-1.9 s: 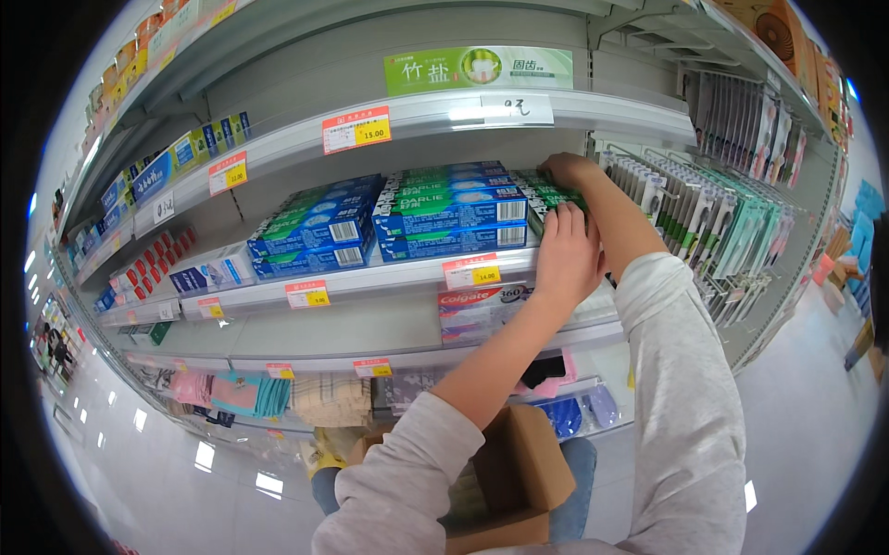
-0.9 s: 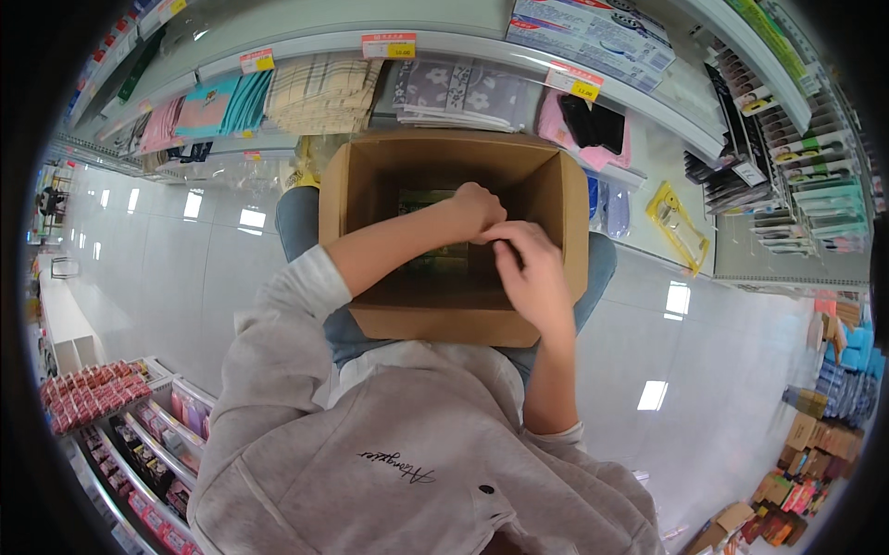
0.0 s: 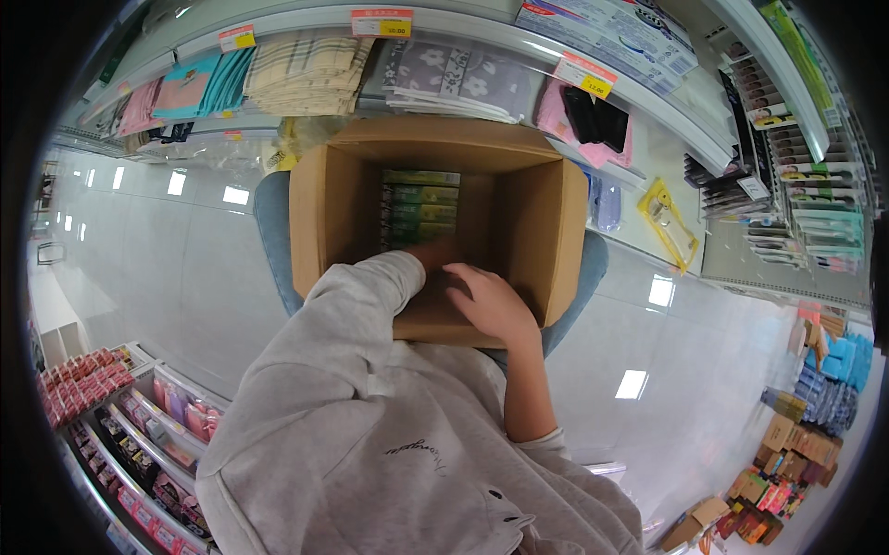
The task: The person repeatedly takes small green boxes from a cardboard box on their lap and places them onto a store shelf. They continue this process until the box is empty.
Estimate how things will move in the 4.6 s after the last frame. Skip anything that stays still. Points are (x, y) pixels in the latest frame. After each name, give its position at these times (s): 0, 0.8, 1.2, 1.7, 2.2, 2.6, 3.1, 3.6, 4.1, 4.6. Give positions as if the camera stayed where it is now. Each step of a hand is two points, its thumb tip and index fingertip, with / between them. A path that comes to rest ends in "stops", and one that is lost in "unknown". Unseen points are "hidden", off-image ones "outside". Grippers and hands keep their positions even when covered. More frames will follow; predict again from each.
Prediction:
green Darlie toothpaste box: (421, 247) (452, 260) (682, 256) hidden hidden hidden hidden hidden hidden hidden
left hand: (448, 264)/(454, 257) (477, 243)/(511, 222) (550, 266)/(609, 193) (752, 196)/(823, 178) (788, 106)/(811, 67) (775, 88)/(796, 55) (777, 91)/(789, 55) (770, 85)/(788, 54) (769, 86)/(793, 57) (772, 79)/(797, 50)
right hand: (451, 291)/(448, 268) (485, 266)/(535, 215) (612, 254)/(611, 237) (767, 221)/(824, 183) unknown

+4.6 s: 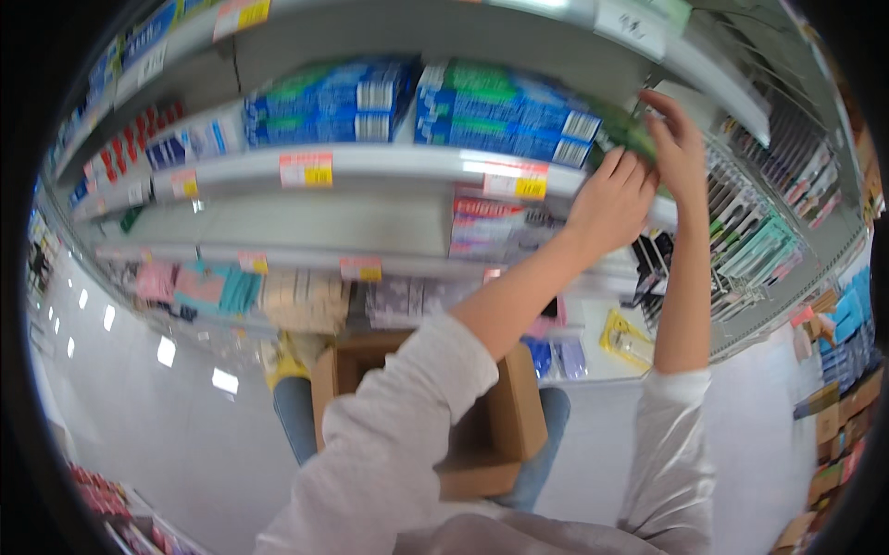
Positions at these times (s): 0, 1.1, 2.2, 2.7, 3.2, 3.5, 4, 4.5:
green Darlie toothpaste box: hidden (415, 418) (509, 415) (589, 364) (758, 319) (733, 167) (635, 105) (615, 106)
left hand: (646, 210)/(657, 170) (449, 431)/(447, 430) (509, 429)/(540, 384) (538, 378)/(555, 336) (653, 302)/(686, 254) (631, 226)/(660, 187) (626, 206)/(644, 172) (625, 209)/(645, 174)
right hand: (656, 120)/(648, 98) (448, 463)/(442, 444) (466, 427)/(473, 406) (567, 403)/(582, 377) (703, 327)/(739, 295) (706, 204)/(727, 166) (640, 131)/(635, 100) (631, 127)/(618, 103)

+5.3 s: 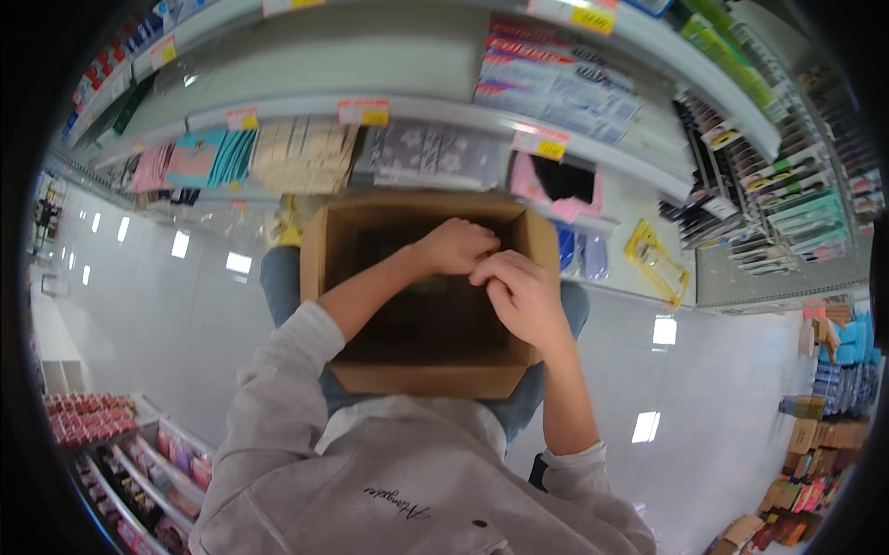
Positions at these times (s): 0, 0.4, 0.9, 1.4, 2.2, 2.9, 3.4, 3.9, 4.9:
green Darlie toothpaste box: (413, 290) (413, 290) (411, 291) (414, 304) (418, 311) (415, 308) (429, 250) (742, 201) (703, 15)
left hand: (478, 261)/(483, 254) (416, 288)/(418, 283) (420, 301)/(420, 294) (420, 313)/(420, 298) (414, 322)/(417, 312) (413, 316)/(416, 303) (428, 278)/(425, 252) (651, 202)/(667, 127) (684, 94)/(717, 54)
right hand: (491, 283)/(481, 275) (446, 332)/(439, 314) (449, 339)/(444, 322) (450, 338)/(447, 321) (450, 339)/(445, 322) (450, 338)/(446, 321) (450, 301)/(467, 256) (681, 247)/(728, 226) (725, 31)/(725, 15)

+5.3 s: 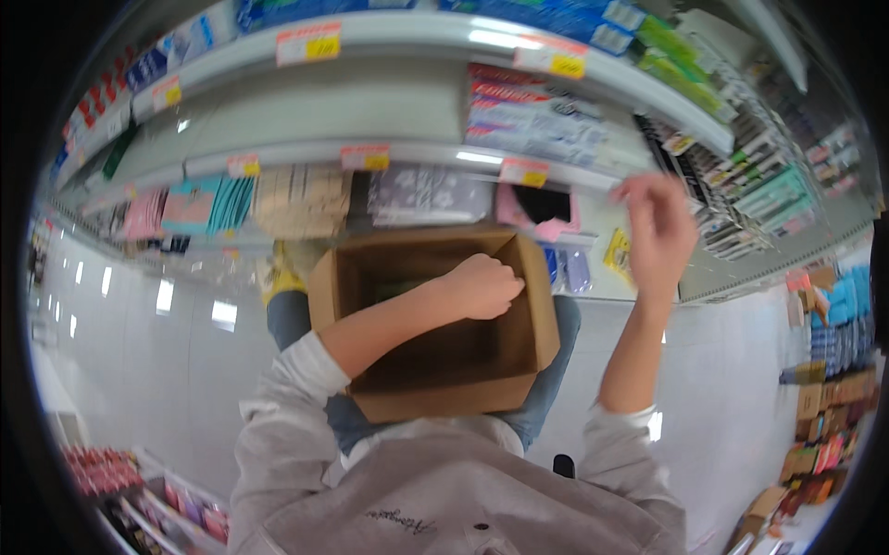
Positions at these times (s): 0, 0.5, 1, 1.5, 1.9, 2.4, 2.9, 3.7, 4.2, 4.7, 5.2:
green Darlie toothpaste box: (409, 300) (409, 300) (407, 310) (416, 343) (422, 341) (424, 345) (423, 346) (448, 312) (707, 80) (670, 43) hidden
left hand: (498, 304)/(499, 290) (432, 323)/(431, 319) (413, 321)/(411, 310) (412, 347)/(411, 339) (422, 346)/(418, 338) (415, 353)/(413, 346) (417, 350)/(415, 341) (459, 289)/(458, 288) (485, 239)/(512, 227) (478, 284)/(486, 277) (440, 305)/(432, 297)
right hand: (623, 187)/(621, 180) (456, 363)/(450, 344) (454, 367)/(448, 347) (453, 369)/(449, 349) (454, 367)/(450, 346) (450, 369)/(446, 349) (450, 366)/(447, 346) (470, 323)/(475, 286) (711, 133)/(744, 103) (696, 60)/(696, 36) (452, 323)/(443, 307)

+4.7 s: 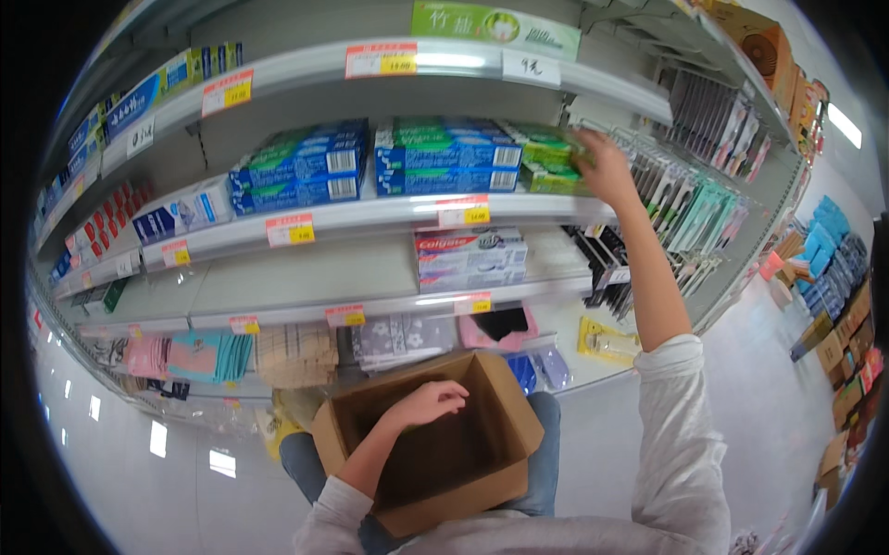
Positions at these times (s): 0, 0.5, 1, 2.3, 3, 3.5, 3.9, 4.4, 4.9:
green Darlie toothpaste box: (396, 421) (396, 421) (400, 424) (453, 405) (568, 217) (532, 310) (535, 266) (562, 160) (508, 202)
left hand: (458, 404)/(465, 397) (433, 432)/(425, 427) (411, 439)/(407, 428) (429, 408)/(442, 399) (475, 411)/(481, 373) (516, 362)/(510, 287) (484, 330)/(468, 271) outside outside
right hand: (580, 154)/(574, 133) (444, 439)/(434, 428) (451, 474)/(443, 459) (473, 420)/(466, 395) (621, 243)/(631, 222) (575, 331)/(566, 284) (594, 267)/(583, 225) (601, 165)/(592, 147) (618, 239)/(609, 205)

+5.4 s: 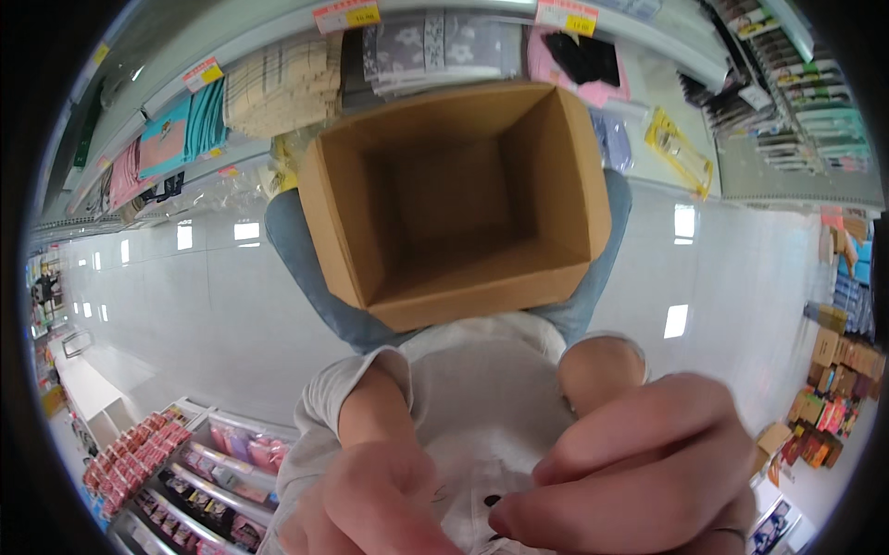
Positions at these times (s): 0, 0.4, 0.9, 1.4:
left hand: outside outside/(731, 542) (709, 531)/(769, 495) (620, 423)/(558, 408)
right hand: outside/(617, 532) (631, 545)/(636, 510) (673, 165)/(648, 150) (562, 79)/(570, 72)

